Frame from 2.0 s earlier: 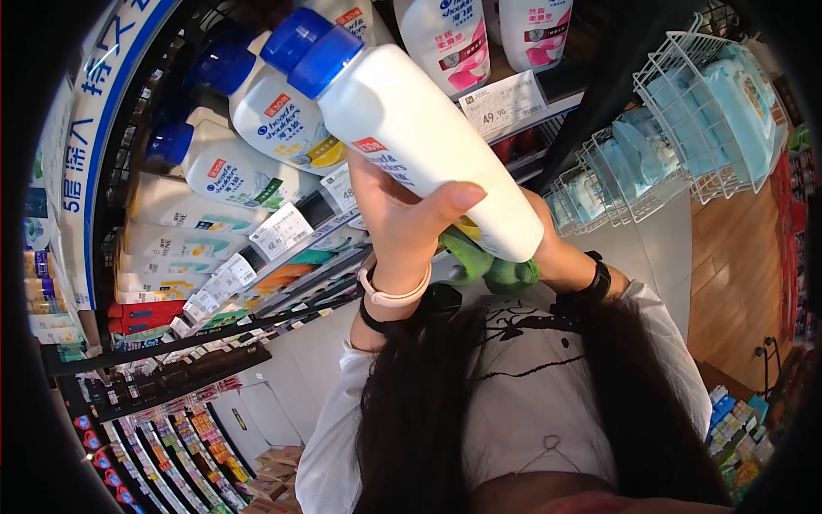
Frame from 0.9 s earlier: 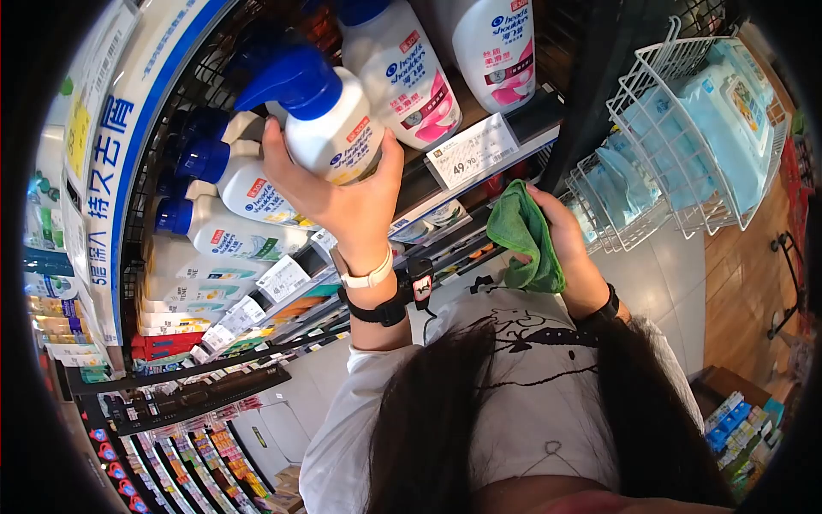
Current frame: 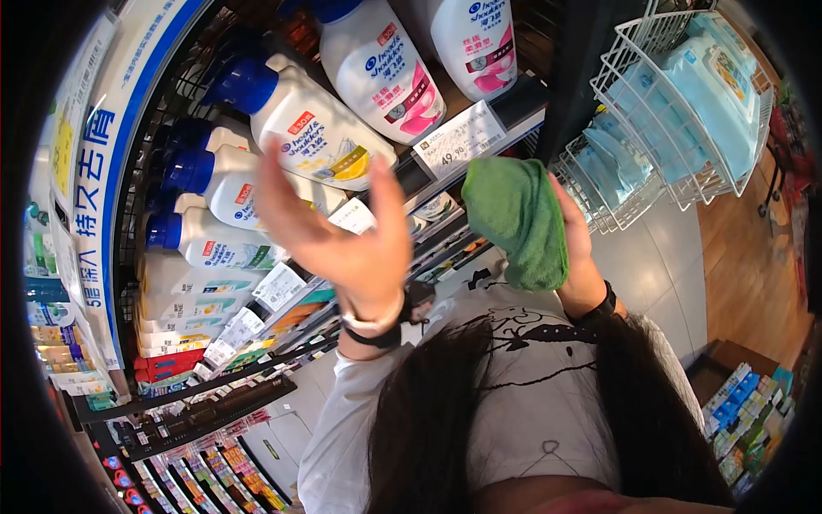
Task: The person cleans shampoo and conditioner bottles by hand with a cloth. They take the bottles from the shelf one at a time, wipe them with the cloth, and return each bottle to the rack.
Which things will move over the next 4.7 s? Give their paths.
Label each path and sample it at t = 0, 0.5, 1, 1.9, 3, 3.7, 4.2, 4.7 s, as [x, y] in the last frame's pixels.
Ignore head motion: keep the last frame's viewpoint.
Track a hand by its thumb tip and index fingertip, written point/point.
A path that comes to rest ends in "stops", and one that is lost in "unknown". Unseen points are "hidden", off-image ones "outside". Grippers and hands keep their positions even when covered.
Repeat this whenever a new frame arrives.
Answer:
green cleaning cloth: [518, 218] [532, 247] [539, 227] [558, 207] [514, 345] [525, 300] [465, 332] [467, 276]
white pump shampoo bottle with pink label: [379, 71] [379, 71] [379, 71] [380, 242] [493, 298] [484, 291] [419, 297] [414, 316]
left hand: [374, 159]/[268, 148] [525, 216]/[502, 224] [386, 53]/[316, 32] [478, 278]/[202, 333] [470, 390]/[420, 337] [504, 370]/[455, 313] [413, 346]/[402, 310] [383, 356]/[380, 315]
right hand: [554, 173]/[511, 166] [508, 254]/[483, 205] [505, 243]/[481, 208] [536, 223]/[519, 203] [458, 327]/[446, 307] [475, 288]/[468, 265] [434, 333]/[423, 301] [423, 277]/[409, 236]

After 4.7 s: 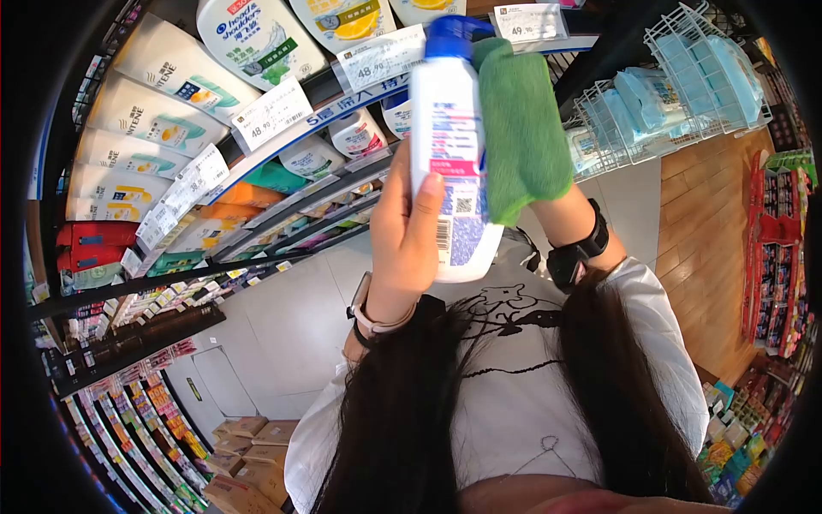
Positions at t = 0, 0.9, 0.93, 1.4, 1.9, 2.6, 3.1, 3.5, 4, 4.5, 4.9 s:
green cleaning cloth: [521, 131] [590, 166] [585, 175] [598, 120] [643, 91] [631, 83] [617, 91] [615, 100] [572, 112] [624, 103] [647, 124]
white pump shampoo bottle with pink label: [452, 161] [518, 64] [511, 57] [558, 14] outside outside outside stops
left hand: [431, 176]/[428, 133] [515, 85]/[506, 54] [521, 80]/[505, 47] [653, 68]/outside unknown
right hand: [468, 125]/[472, 73] [514, 138]/[527, 80] [514, 145]/[526, 86] [567, 116]/[569, 71] [618, 77]/[618, 41] [602, 65]/[603, 34] [587, 79]/[591, 45] [578, 97]/[583, 56] [548, 121]/[543, 92] [584, 114]/[592, 71] [630, 113]/[622, 86]

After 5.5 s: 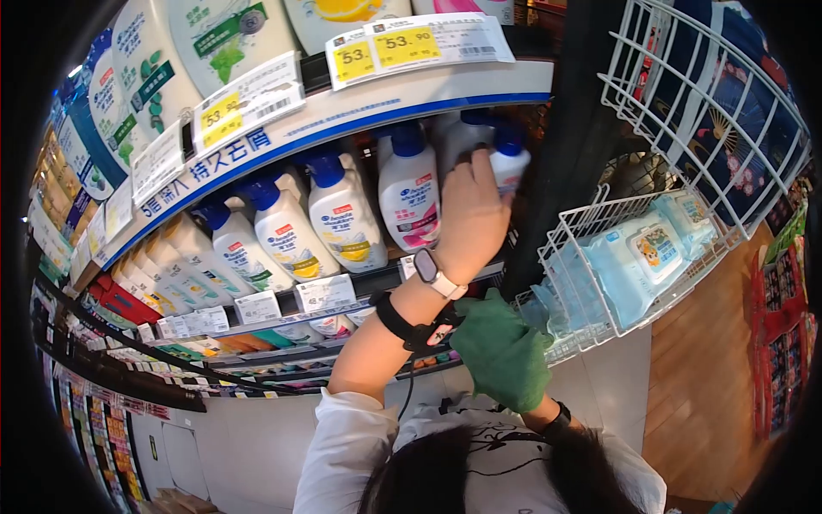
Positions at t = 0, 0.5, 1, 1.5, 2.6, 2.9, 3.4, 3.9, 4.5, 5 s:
green cleaning cloth: [501, 350] [505, 350] [476, 423] [461, 384] [374, 428] [393, 429] [469, 403] [552, 395] [542, 379] hidden
white pump shampoo bottle with pink label: [505, 173] [447, 225] [408, 387] [422, 376] [335, 335] [364, 334] [364, 331] [480, 180] [481, 190] [481, 190]
left hand: [512, 196]/[490, 150] [470, 267]/[415, 206] [401, 430]/[376, 344] [327, 446]/[392, 428] [299, 387]/[333, 363] [348, 414]/[333, 361] [386, 381]/[355, 299] [510, 212]/[480, 164] [483, 178]/[467, 132] [437, 184]/[412, 141]
right hand: [484, 341]/[474, 316] [494, 340]/[493, 315] [432, 369]/[431, 340] [415, 384]/[420, 353] [348, 409]/[351, 376] [353, 406]/[360, 370] [457, 412]/[471, 366] [564, 376]/[551, 355] [560, 367]/[548, 350] unknown

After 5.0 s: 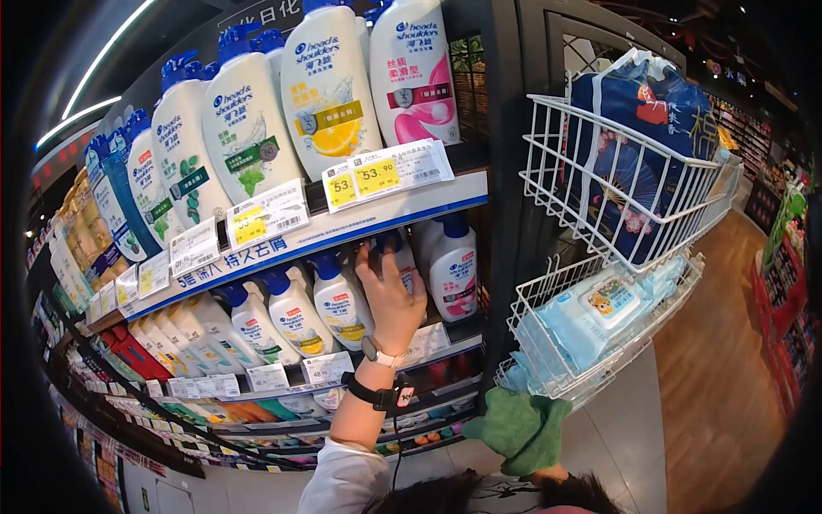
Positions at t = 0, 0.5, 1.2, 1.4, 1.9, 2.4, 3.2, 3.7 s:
green cleaning cloth: hidden hidden hidden hidden hidden [407, 472] [357, 428] [385, 439]
large white pump shampoo bottle with pink label: [414, 77] [414, 77] [450, 93] [438, 79] [316, 175] [374, 399] [364, 448] [370, 431]
left hand: [413, 274]/[390, 242] [392, 72]/[357, 17] [454, 36]/outside [444, 28]/outside [137, 157]/[128, 119] [376, 447]/[356, 376] [365, 484]/[330, 450] [358, 494]/[313, 440]

